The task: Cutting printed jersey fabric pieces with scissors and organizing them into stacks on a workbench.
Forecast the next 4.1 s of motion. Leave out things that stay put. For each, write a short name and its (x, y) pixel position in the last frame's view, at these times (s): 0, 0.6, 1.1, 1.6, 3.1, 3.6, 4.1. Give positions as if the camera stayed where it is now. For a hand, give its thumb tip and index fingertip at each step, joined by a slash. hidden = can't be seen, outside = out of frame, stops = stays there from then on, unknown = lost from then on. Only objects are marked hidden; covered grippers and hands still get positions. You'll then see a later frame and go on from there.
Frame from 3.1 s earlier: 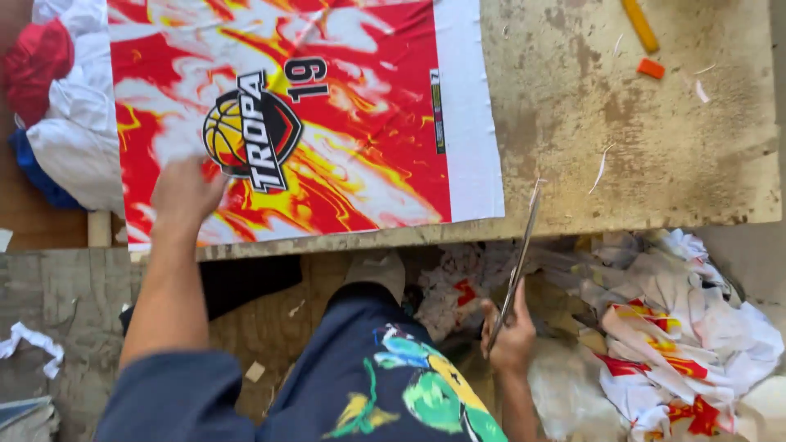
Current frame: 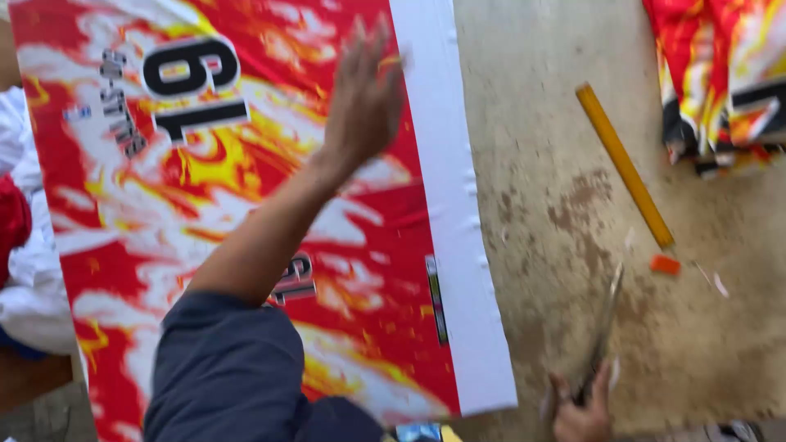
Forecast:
large metal scissors: (602, 338) outside outside outside (456, 360) (448, 329) (441, 287)
left hand: (383, 99)/(403, 58) outside/(429, 434) (430, 411)/(401, 376) (430, 404)/(395, 374) outside/(438, 425) stops
right hand: (556, 376)/(609, 364) outside outside outside (445, 422)/(464, 378) (438, 378)/(452, 338) (433, 321)/(446, 291)

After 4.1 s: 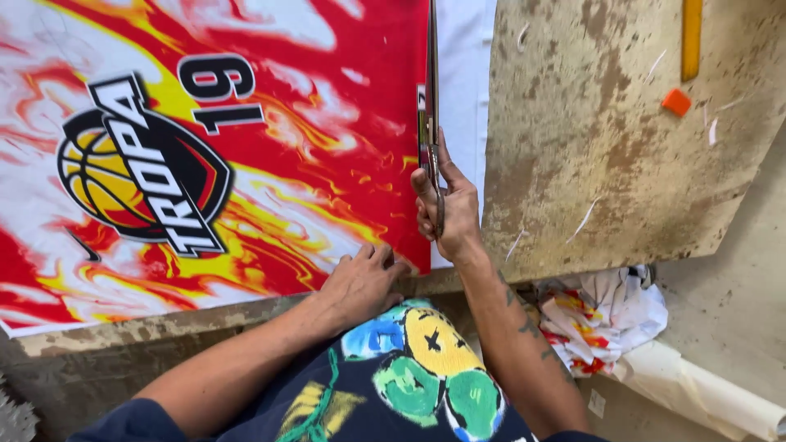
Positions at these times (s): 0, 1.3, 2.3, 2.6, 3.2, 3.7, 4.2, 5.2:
large metal scissors: (432, 129) outside outside outside outside outside outside outside
long white fabric strip: (464, 110) (464, 110) (464, 110) (464, 110) (464, 110) (464, 110) (509, 78) hidden
left hand: (400, 301)/(399, 276) (403, 288)/(407, 269) outside outside outside outside outside (347, 285)/(278, 286)
right hand: (422, 168)/(434, 136) outside outside outside outside outside (440, 51)/(498, 3) outside

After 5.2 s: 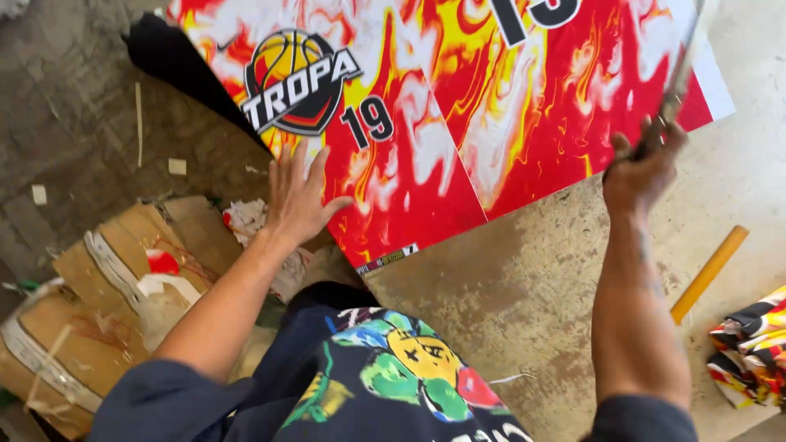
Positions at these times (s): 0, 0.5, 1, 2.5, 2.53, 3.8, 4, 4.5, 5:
large metal scissors: (678, 83) (594, 229) (474, 374) (441, 283) (442, 280) (433, 230) (430, 226) (421, 175) (417, 127)
left hand: (351, 204)/(325, 150) (361, 258)/(352, 215) (408, 296)/(395, 235) (405, 316)/(411, 286) (405, 316)/(411, 286) (376, 268)/(400, 255) (377, 268)/(399, 255) (376, 272)/(396, 253) (332, 4)/outside
right hand: (623, 148)/(658, 134) (558, 274)/(607, 256) (474, 432)/(487, 398) (425, 337)/(446, 290) (425, 337)/(444, 291) (409, 281)/(440, 246) (412, 271)/(440, 236) (402, 217)/(426, 187) (400, 160)/(425, 137)

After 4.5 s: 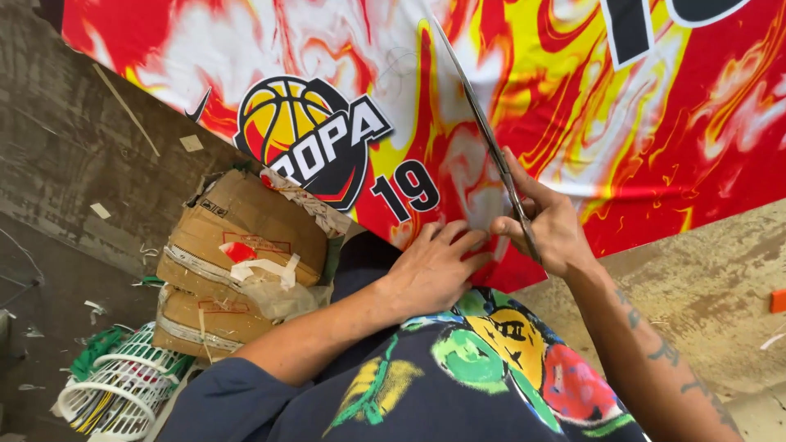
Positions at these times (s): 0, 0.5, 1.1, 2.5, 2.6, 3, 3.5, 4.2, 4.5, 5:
large metal scissors: (496, 153) (483, 105) (445, 28) (678, 239) (632, 271) (619, 300) (664, 263) (782, 238) (689, 178) (585, 363)
red jersey front panel with TROPA logo: (325, 129) (325, 129) (325, 129) hidden hidden outside (282, 54) (284, 19) stops
red jersey back panel with BALAS-OG 19: (632, 86) (632, 86) (632, 86) hidden hidden outside stops
left hand: (470, 287)/(487, 260) outside outside unknown
right hand: (488, 228)/(504, 162) (476, 180)/(494, 107) (427, 92)/(449, 23) (593, 264)/(623, 263) (565, 287)/(589, 286) (569, 317)/(625, 303) (606, 289)/(659, 269) (692, 259)/(721, 250) (637, 237)/(674, 228) (563, 404)/(586, 371)

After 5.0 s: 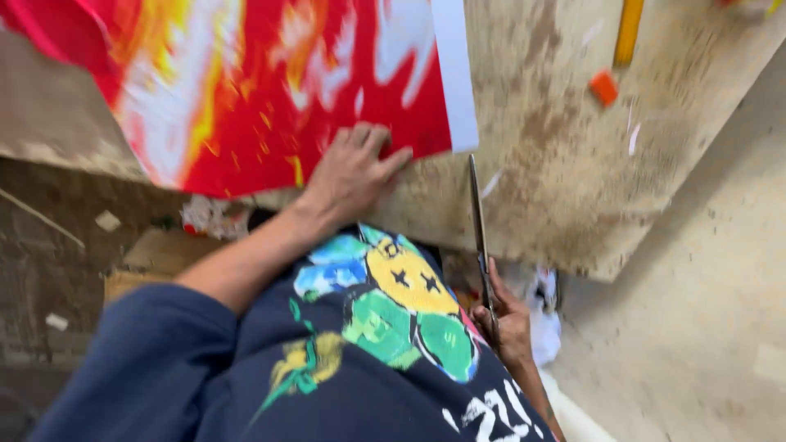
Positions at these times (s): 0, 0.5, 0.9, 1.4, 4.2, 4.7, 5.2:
large metal scissors: (483, 258) (466, 225) (462, 215) (460, 210) outside outside outside
right hand: (473, 309)/(490, 267) (458, 281)/(474, 238) (449, 271)/(471, 221) (444, 268)/(470, 220) (402, 23)/outside outside outside

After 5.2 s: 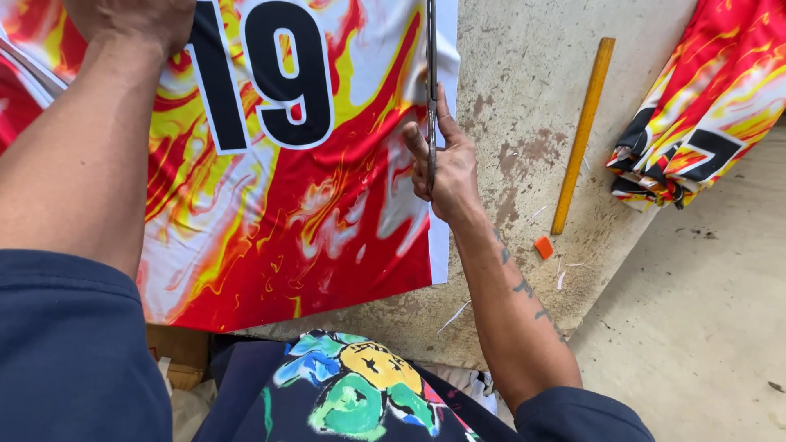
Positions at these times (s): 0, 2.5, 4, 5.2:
large metal scissors: (431, 98) (480, 349) (538, 340) hidden
red jersey front panel with TROPA logo: (25, 98) (25, 98) outside outside
red jersey back panel with BALAS-OG 19: (282, 123) outside (280, 107) (298, 52)
right hand: (409, 127)/(438, 86) (430, 359)/(468, 359) (261, 297)/(312, 263) (413, 246)/(444, 254)

